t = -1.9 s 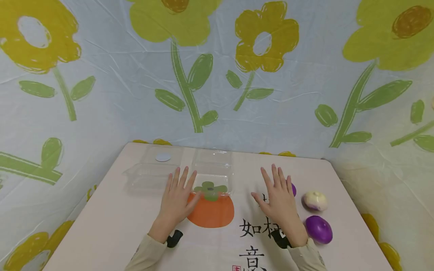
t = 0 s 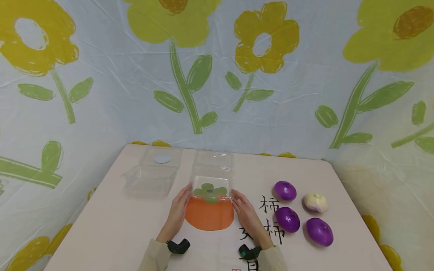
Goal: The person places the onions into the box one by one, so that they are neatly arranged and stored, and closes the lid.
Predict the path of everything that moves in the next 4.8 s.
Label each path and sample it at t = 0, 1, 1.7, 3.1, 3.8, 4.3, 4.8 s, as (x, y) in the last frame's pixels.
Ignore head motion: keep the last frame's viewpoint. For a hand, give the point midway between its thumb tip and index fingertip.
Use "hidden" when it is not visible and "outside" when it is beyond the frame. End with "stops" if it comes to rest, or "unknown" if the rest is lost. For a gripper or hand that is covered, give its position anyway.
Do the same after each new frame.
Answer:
clear plastic clamshell box: (212, 180) (220, 190) (223, 204) stops
left hand: (191, 189) (201, 202) (201, 210) (202, 204) (206, 209) stops
right hand: (237, 197) (244, 203) (248, 212) (268, 204) (294, 207) (291, 211) (287, 216)

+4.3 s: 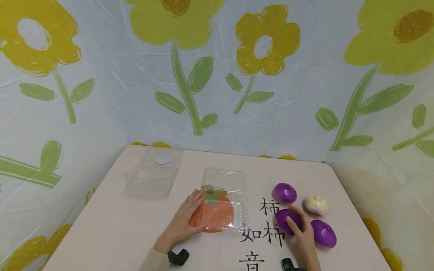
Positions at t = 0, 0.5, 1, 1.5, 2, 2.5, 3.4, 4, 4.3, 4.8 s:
purple onion: (288, 221) (288, 221) (288, 221) (288, 221) (283, 217) (272, 206) (240, 196) (220, 202) (216, 205) (212, 207)
right hand: (292, 213) (287, 218) (286, 219) (286, 218) (280, 213) (271, 203) (236, 195) (216, 202) (213, 206) (209, 207)

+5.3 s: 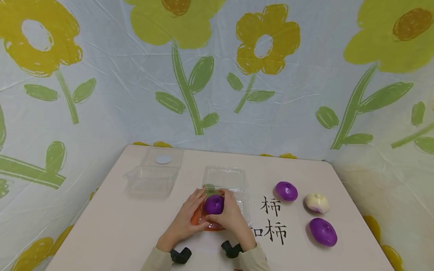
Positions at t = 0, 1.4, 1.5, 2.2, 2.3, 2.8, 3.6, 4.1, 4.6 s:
purple onion: (285, 191) (285, 191) (285, 191) (287, 192) (287, 192) (287, 192) (283, 183) (276, 181) (262, 189)
right hand: (213, 204) (286, 182) (288, 182) (290, 190) (290, 191) (290, 191) (287, 182) (279, 183) (264, 190)

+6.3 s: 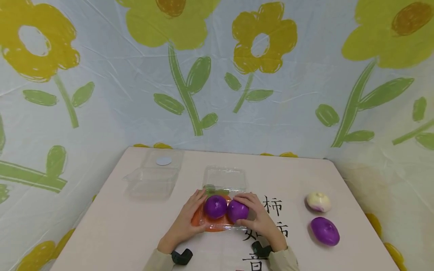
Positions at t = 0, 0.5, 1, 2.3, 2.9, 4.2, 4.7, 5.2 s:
right hand: (236, 211) (237, 210) (241, 205) (251, 197) stops

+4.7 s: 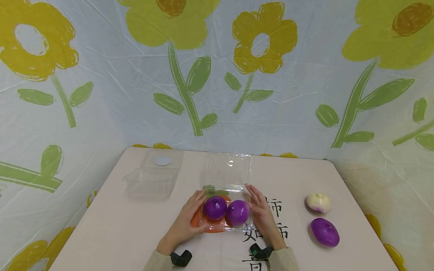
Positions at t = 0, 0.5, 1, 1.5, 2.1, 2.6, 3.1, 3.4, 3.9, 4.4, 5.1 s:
left hand: (209, 213) (209, 213) (209, 213) (207, 213) (205, 212) (204, 211) (203, 212) (202, 213) (201, 221) (200, 217) (206, 224)
right hand: (251, 195) (251, 195) (250, 198) (249, 200) (249, 200) (253, 198) (254, 207) (252, 212) (252, 212) (252, 211) (250, 219)

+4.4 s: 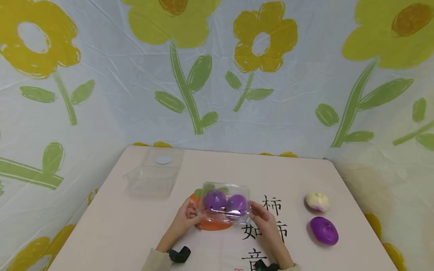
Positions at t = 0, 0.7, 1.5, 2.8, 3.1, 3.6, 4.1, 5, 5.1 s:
left hand: (201, 215) (206, 222) (207, 221) (205, 220) (205, 220) (205, 220) (206, 219) (204, 217) (202, 216)
right hand: (251, 209) (250, 217) (246, 223) (246, 222) (247, 223) (246, 222) (246, 222) (249, 219) (250, 217)

